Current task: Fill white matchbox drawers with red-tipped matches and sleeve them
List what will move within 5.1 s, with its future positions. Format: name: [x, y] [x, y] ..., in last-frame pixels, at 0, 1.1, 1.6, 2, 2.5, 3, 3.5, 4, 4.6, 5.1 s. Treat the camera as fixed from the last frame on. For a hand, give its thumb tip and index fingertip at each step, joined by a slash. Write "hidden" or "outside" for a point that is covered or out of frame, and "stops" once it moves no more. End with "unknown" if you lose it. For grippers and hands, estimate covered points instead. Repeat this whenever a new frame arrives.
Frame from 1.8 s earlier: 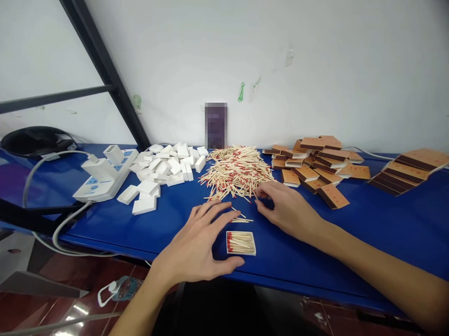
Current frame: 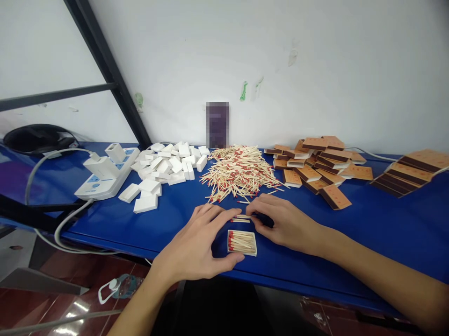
left hand: [242, 256]/[242, 213] [244, 256]/[244, 218] [244, 255]/[244, 218] [215, 218]/[222, 205] [218, 219]/[222, 202] [218, 222]/[222, 202] [216, 220]/[222, 198] [217, 220]/[222, 203] [217, 221]/[224, 203] [222, 224]/[232, 209]
right hand: [257, 217]/[250, 221] [255, 207]/[244, 210] [261, 200]/[244, 199] [252, 204]/[247, 208] [243, 203]/[234, 200] [232, 204]/[227, 207] [232, 204]/[227, 208] [240, 208]/[233, 210] [237, 210]/[230, 214] [245, 214]/[233, 213]

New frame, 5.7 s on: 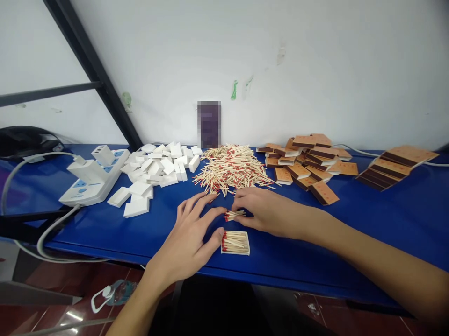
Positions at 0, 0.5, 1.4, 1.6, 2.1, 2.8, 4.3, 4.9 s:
small bunch of red-tipped matches: [234, 216] [232, 216] [237, 213] [235, 235] [234, 239] [237, 235] hidden hidden
small bunch of red-tipped matches: hidden hidden hidden hidden hidden hidden [240, 200] [235, 209]
left hand: [220, 227]/[228, 213] [220, 229]/[227, 215] [216, 222]/[223, 211] [210, 219]/[221, 211] [226, 253]/[224, 234] [231, 249]/[232, 237] [214, 214]/[213, 201] [218, 219]/[221, 209]
right hand: [236, 217]/[235, 217] [240, 222]/[240, 221] [247, 220]/[250, 215] [246, 239]/[249, 236] [244, 244]/[241, 246] [251, 231]/[243, 235] [246, 205]/[244, 207] [254, 206]/[252, 210]

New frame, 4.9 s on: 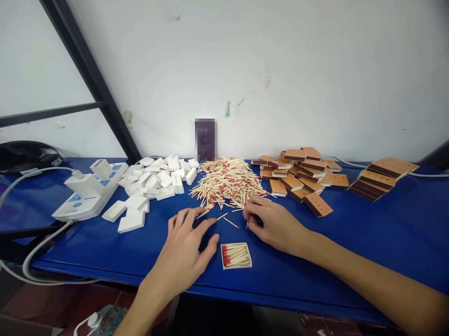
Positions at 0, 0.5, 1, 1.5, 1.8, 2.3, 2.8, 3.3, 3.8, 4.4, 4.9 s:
left hand: [214, 233]/[217, 222] [215, 237]/[222, 222] [212, 231]/[214, 215] [212, 231]/[212, 222] [210, 234]/[224, 223] [201, 230]/[209, 220] [205, 229]/[207, 215] [206, 230]/[209, 227] [209, 234]/[218, 217] [208, 227]/[207, 212] [208, 228]/[206, 211]
right hand: [251, 219]/[249, 223] [242, 224]/[233, 230] [238, 224]/[232, 225] [236, 223]/[240, 227] [232, 214]/[237, 222] [231, 220]/[228, 223] [237, 223]/[230, 225] [237, 223]/[232, 225] [236, 222]/[231, 226] [233, 229]/[221, 225] [234, 225]/[223, 220]

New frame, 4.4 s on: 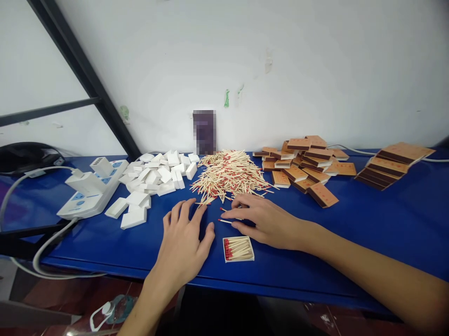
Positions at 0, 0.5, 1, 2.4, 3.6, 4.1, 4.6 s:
small bunch of red-tipped matches: [230, 215] [232, 215] [232, 217] [232, 214] [231, 216] [246, 220] [249, 227]
left hand: [209, 221]/[208, 206] [209, 222]/[207, 205] [208, 219]/[203, 205] [214, 227]/[218, 231] [210, 224]/[219, 217] [217, 233]/[222, 233] [240, 259]/[232, 239]
right hand: [235, 223]/[222, 219] [235, 218]/[224, 214] [239, 216]/[224, 214] [237, 215]/[230, 218] [236, 218]/[230, 218] [256, 224]/[256, 224] [260, 233]/[264, 231]

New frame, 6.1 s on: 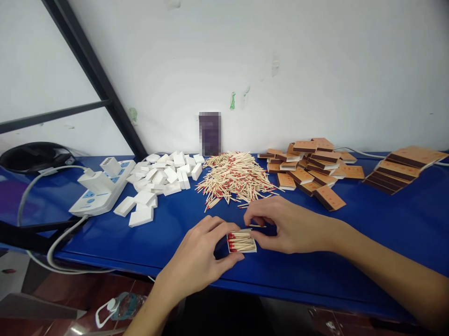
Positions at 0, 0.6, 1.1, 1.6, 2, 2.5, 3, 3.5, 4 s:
orange-brown matchbox sleeve: [330, 198] [330, 198] [330, 198] [330, 198] [330, 198] [330, 198] [330, 198] [327, 204] [266, 242]
left hand: [241, 253]/[242, 234] [240, 256]/[240, 244] [236, 254]/[228, 241] [238, 253]/[226, 242] [239, 254]/[234, 245] [237, 250]/[224, 242] [238, 250]/[229, 248] [236, 247]/[229, 236] [239, 252]/[240, 235]
right hand: [254, 232]/[254, 232] [257, 226]/[260, 228] [254, 228]/[257, 231] [247, 240]/[249, 241] [250, 224]/[256, 229] [251, 232]/[256, 235] [251, 222]/[260, 225] [323, 215]/[326, 212] [272, 250]/[265, 238]

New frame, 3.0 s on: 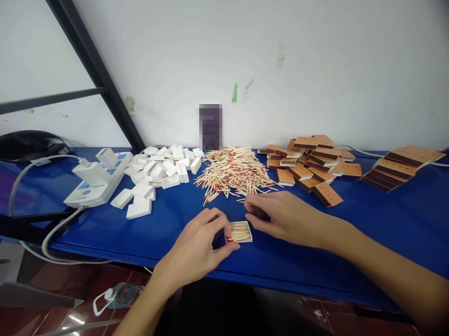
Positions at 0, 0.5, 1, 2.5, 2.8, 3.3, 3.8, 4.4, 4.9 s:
white matchbox drawer with matches: [238, 232] [238, 233] [236, 235] [327, 204] hidden hidden hidden hidden hidden
orange-brown matchbox sleeve: [327, 194] [325, 201] [264, 236] [343, 209] [420, 150] [400, 158] [411, 155] [427, 151] [427, 151]
orange-brown matchbox sleeve: hidden hidden hidden hidden hidden hidden hidden [315, 190] [296, 221]
empty white matchbox drawer: [139, 209] [139, 209] [139, 209] [139, 209] [139, 209] [139, 209] [140, 209] [141, 209] [178, 212]
left hand: [237, 244]/[227, 242] [235, 241]/[228, 230] [237, 246]/[239, 230] [239, 251]/[247, 233] [237, 247]/[244, 231] [235, 245]/[242, 229] [184, 207]/[176, 191] [151, 215]/[151, 200] [181, 221]/[183, 194]
right hand: [250, 216]/[259, 219] [321, 211]/[323, 208] [270, 245]/[263, 232] [354, 218]/[337, 204] [407, 157]/[402, 148] [385, 164]/[377, 150] [349, 152]/[340, 141] [325, 197]/[310, 184] [275, 201]/[267, 193]

